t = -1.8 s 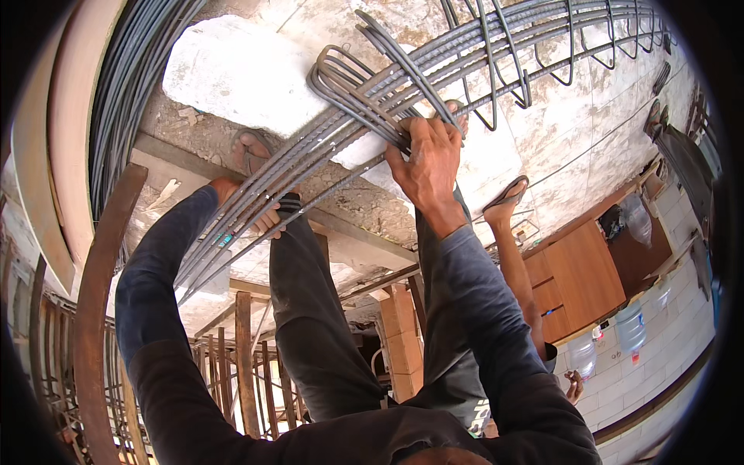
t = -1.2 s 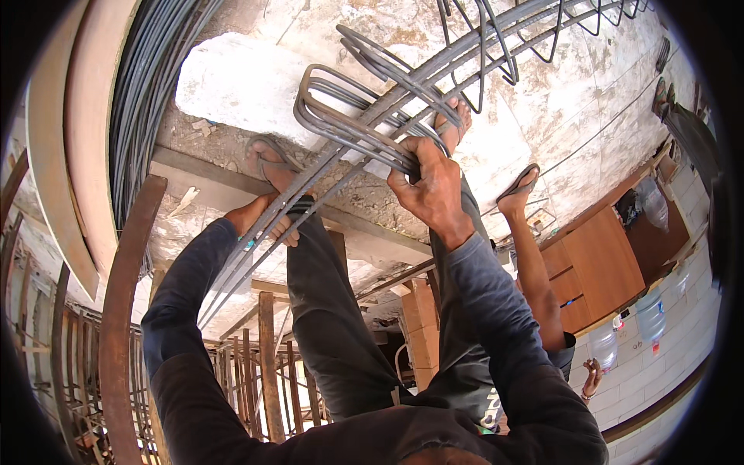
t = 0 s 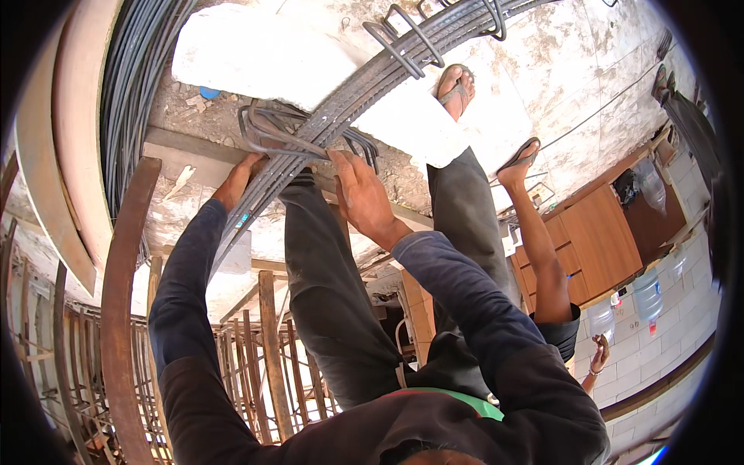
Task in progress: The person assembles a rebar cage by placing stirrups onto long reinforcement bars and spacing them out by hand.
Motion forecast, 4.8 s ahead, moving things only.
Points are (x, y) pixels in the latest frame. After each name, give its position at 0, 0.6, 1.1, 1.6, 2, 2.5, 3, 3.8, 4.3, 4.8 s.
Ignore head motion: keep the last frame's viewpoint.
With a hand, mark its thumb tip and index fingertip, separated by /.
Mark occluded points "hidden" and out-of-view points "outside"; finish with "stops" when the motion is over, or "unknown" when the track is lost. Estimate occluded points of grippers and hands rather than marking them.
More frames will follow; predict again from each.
bundle of long steel rebars: (366, 87) (368, 64) (368, 64) (368, 64) (368, 64) (367, 58) (356, 63) (379, 48) (425, 38) (383, 82)
bunch of rectangular steel stirrups: (305, 137) (323, 141) (323, 141) (323, 141) (323, 141) (295, 144) (296, 141) (299, 131) (308, 122) (317, 120)
long white concrete block: (325, 79) (325, 79) (335, 79) (333, 73) (315, 79) (322, 75) (330, 77) (342, 72) (314, 71) (337, 76)
left hand: (260, 156)/(277, 160) (199, 85)/(203, 81) (203, 20)/(189, 35) (273, 56)/(255, 88) (316, 169)/(240, 140) (292, 171)/(255, 143) (287, 172)/(253, 144) (283, 169)/(265, 142) (304, 162)/(290, 137) (305, 165)/(296, 145)
right hand: (339, 180)/(337, 151) (452, 115)/(476, 118) (439, 132)/(438, 131) (438, 133)/(415, 128) (435, 134)/(408, 135) (436, 133)/(409, 133) (442, 128)/(417, 131) (443, 78)/(452, 84) (226, 78)/(191, 7) (245, 49)/outside

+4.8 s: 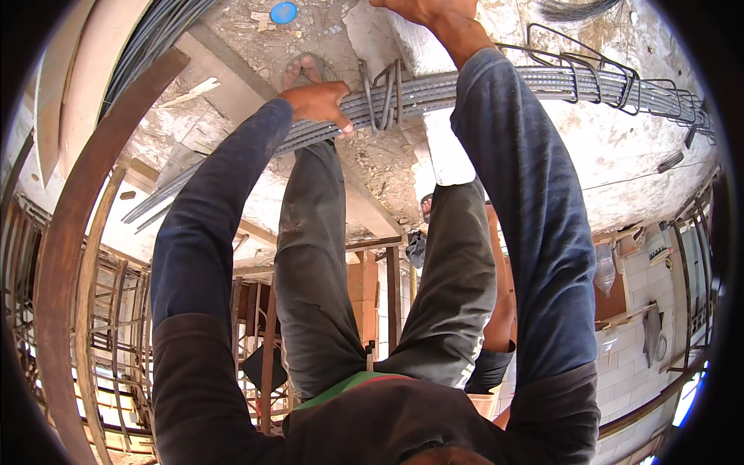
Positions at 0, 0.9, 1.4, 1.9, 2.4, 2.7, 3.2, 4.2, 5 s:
bundle of long steel rebars: (442, 91) (454, 72) (466, 68) (484, 69) (447, 75) (456, 66) (478, 72) stops
bunch of rectangular steel stirrups: (382, 94) (369, 95) (365, 95) (371, 93) (368, 93) (375, 91) (385, 90) (391, 95) (389, 102)
long white concrete block: (432, 70) (418, 58) (421, 55) (431, 51) (442, 70) (450, 65) (450, 86) stops
left hand: (348, 128)/(342, 106) (339, 126)/(337, 97) (339, 125)/(331, 99) (345, 125)/(340, 97) (337, 124)/(330, 95) (352, 122)/(343, 98) (371, 120)/(361, 53) (396, 98)/(369, 55) (374, 78)/(361, 50)
right hand: outside (428, 157)/(485, 130) (425, 157)/(469, 119) (428, 161)/(470, 121) (439, 156)/(483, 117) (445, 152)/(491, 117) (390, 124)/(399, 115) (402, 99)/(415, 87) (396, 138)/(400, 134)

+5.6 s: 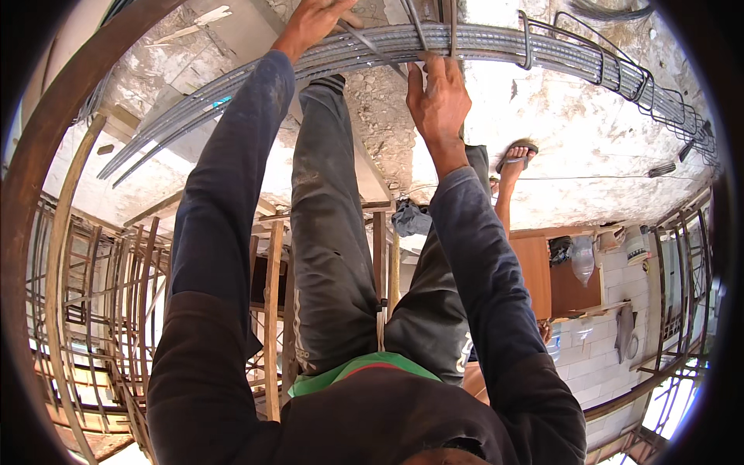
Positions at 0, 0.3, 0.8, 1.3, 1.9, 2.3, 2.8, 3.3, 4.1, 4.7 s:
left hand: outside/(363, 19) outside outside (349, 22)/outside (335, 179)/(318, 148) (413, 288)/(402, 256) (322, 278)/(312, 245) (235, 275)/(234, 251) (197, 278)/(203, 260) (87, 378)/(82, 370)
right hand: (412, 68)/(422, 60) (385, 72)/(391, 56) (375, 71)/(375, 65) (387, 114)/(395, 104) (507, 243)/(522, 232) (531, 262)/(538, 252) (535, 279)/(541, 265) (554, 423)/(580, 391) unknown

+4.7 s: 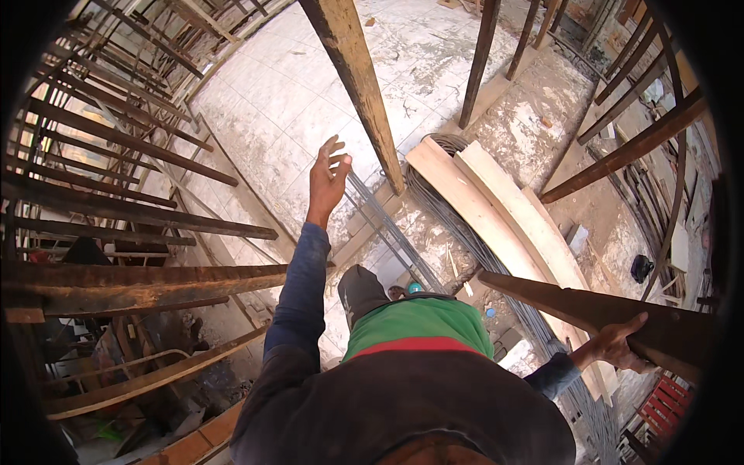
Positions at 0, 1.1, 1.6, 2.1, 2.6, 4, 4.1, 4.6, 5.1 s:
single long steel rebar: hidden hidden hidden hidden hidden (391, 254) (388, 253) (375, 265) (383, 254)
left hand: (350, 159)/(336, 140) (339, 16)/outside (361, 34)/outside (349, 37)/outside (342, 159)/(351, 158) (359, 194)/(361, 195) stops
right hand: (646, 310)/(657, 359) (648, 311)/(644, 362) (446, 231)/(453, 256) (300, 167)/(305, 175) (322, 180)/(323, 184) (351, 206)/(349, 208) (346, 208)/(345, 210) (327, 221)/(325, 223) (347, 203)/(345, 207)

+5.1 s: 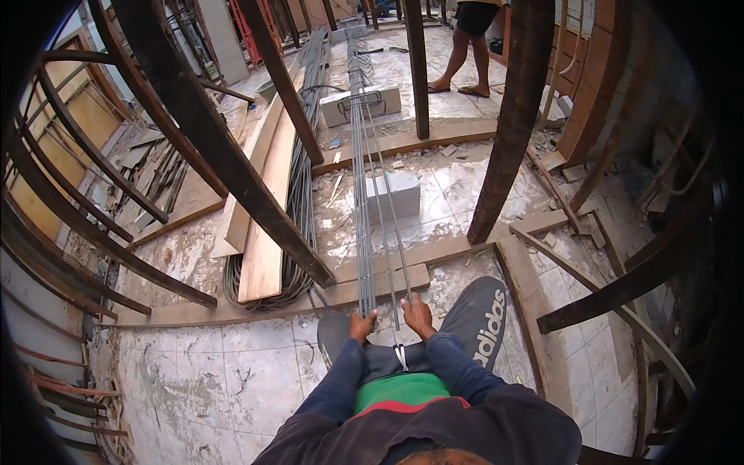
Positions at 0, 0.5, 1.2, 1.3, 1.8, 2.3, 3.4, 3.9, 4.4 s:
left hand: (377, 311)/(371, 310) (401, 312)/(363, 296) (401, 314)/(368, 296) (400, 314)/(368, 296) (399, 315)/(388, 297) (400, 319)/(389, 304) (395, 313)/(378, 293) (391, 308)/(378, 295) (385, 311)/(374, 296)
right hand: (402, 302)/(410, 303) (407, 299)/(415, 293) (410, 283)/(407, 288) (408, 284)/(406, 290) (407, 286)/(403, 291) (406, 286)/(401, 287) (408, 283)/(398, 291) (402, 286)/(391, 296) (403, 286)/(395, 292)

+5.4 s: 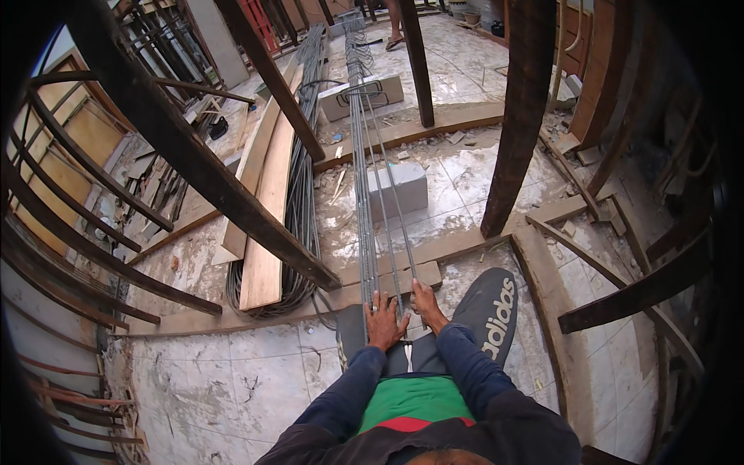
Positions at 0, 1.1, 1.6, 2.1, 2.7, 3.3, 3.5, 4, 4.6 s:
bundle of long steel rebars: (358, 157) (358, 123) (358, 123) (358, 123) (371, 128) (363, 135) (363, 136) (357, 139) (349, 118)
single long steel rebar: (388, 172) (391, 169) (392, 171) (388, 169) (388, 166) (393, 166) (390, 167) (399, 166) (425, 152)
left hand: (408, 315)/(395, 299) (394, 186)/(372, 160) (391, 156)/(372, 131) (383, 293)/(355, 280) (381, 310)/(384, 305) (379, 307)/(385, 306) (379, 307)/(385, 306) (378, 308)/(383, 306) (375, 310)/(379, 309)
right hand: (416, 279)/(412, 291) (422, 282)/(418, 294) (421, 282)/(415, 289) (415, 282)/(410, 284) (413, 279)/(406, 284) (424, 271)/(420, 278) (419, 273)/(414, 280) (438, 266)/(433, 273) (496, 249)/(492, 257)

